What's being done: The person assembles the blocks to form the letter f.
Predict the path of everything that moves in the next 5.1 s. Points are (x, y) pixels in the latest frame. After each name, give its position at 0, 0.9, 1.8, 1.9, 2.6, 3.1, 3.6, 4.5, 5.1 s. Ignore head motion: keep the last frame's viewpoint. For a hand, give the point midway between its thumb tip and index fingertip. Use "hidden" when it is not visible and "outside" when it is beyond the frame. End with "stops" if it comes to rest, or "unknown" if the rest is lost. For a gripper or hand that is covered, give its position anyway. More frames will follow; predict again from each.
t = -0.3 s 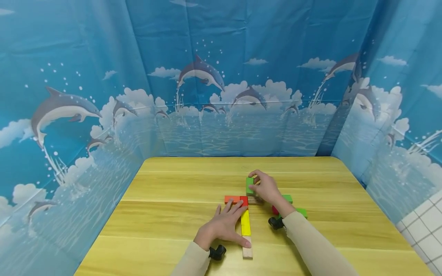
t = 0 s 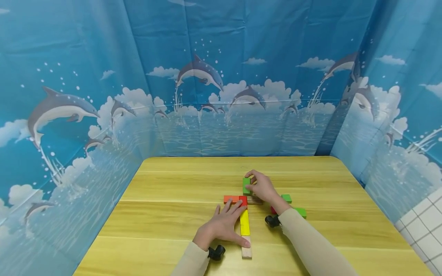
green rectangular block: (300, 212) (300, 212) (300, 212) (300, 212) (300, 212) (300, 212) (297, 210) (297, 208) (296, 201)
right hand: (252, 182) (248, 186) (253, 182) (254, 182) (276, 187) (297, 196) (304, 209) (306, 207) (304, 197)

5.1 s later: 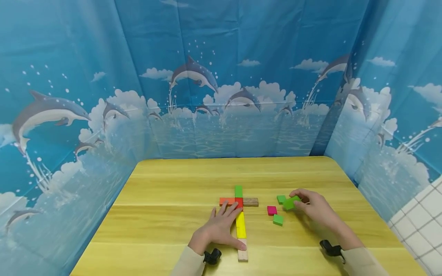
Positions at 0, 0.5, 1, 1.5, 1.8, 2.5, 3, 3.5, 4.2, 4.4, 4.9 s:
green rectangular block: (291, 203) (284, 190) (273, 181) (265, 179) (260, 178) (253, 180) (248, 180) (244, 180) stops
right hand: (299, 199) (291, 186) (281, 177) (271, 174) (267, 174) (260, 175) (254, 176) (250, 176) (249, 176) (251, 174) (257, 171)

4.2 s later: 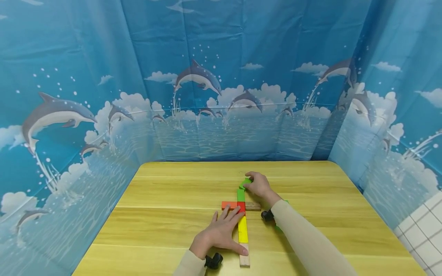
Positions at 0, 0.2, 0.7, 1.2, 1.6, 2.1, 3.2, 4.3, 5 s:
green square block: (284, 205) (284, 205) (284, 205) (284, 205) (284, 205) (284, 202) (285, 203) (276, 192) (268, 182)
right hand: (251, 179) (253, 177) (260, 175) (274, 179) (282, 189) (286, 199) (287, 204) (280, 190) (273, 181)

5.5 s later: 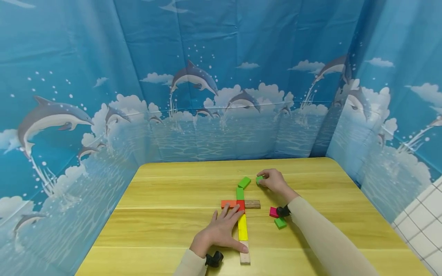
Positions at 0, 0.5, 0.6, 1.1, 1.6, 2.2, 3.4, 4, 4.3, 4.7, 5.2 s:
right hand: (264, 178) (262, 177) (262, 176) (261, 176) (260, 175) (265, 173) (275, 190) (278, 207) (278, 211) stops

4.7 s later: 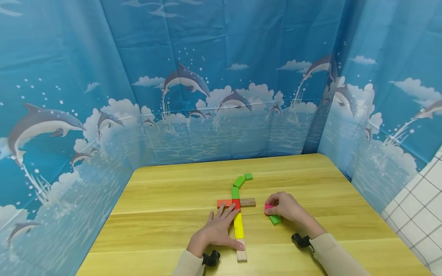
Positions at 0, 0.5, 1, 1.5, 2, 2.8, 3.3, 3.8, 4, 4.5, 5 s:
magenta square block: (269, 209) (269, 209) (268, 208) (268, 206) (268, 198) (264, 184) (261, 179) (258, 176) stops
right hand: (272, 209) (272, 209) (271, 208) (271, 206) (271, 198) (268, 183) (265, 179) (263, 175) stops

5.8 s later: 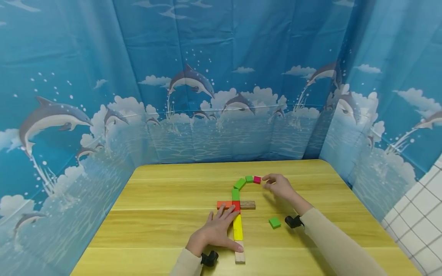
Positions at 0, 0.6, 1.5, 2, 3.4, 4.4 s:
green square block: (275, 222) (275, 222) (273, 221) (273, 221) (271, 212) (270, 192)
right hand: (270, 182) (276, 192) (276, 218) (276, 221) (275, 210) (274, 190)

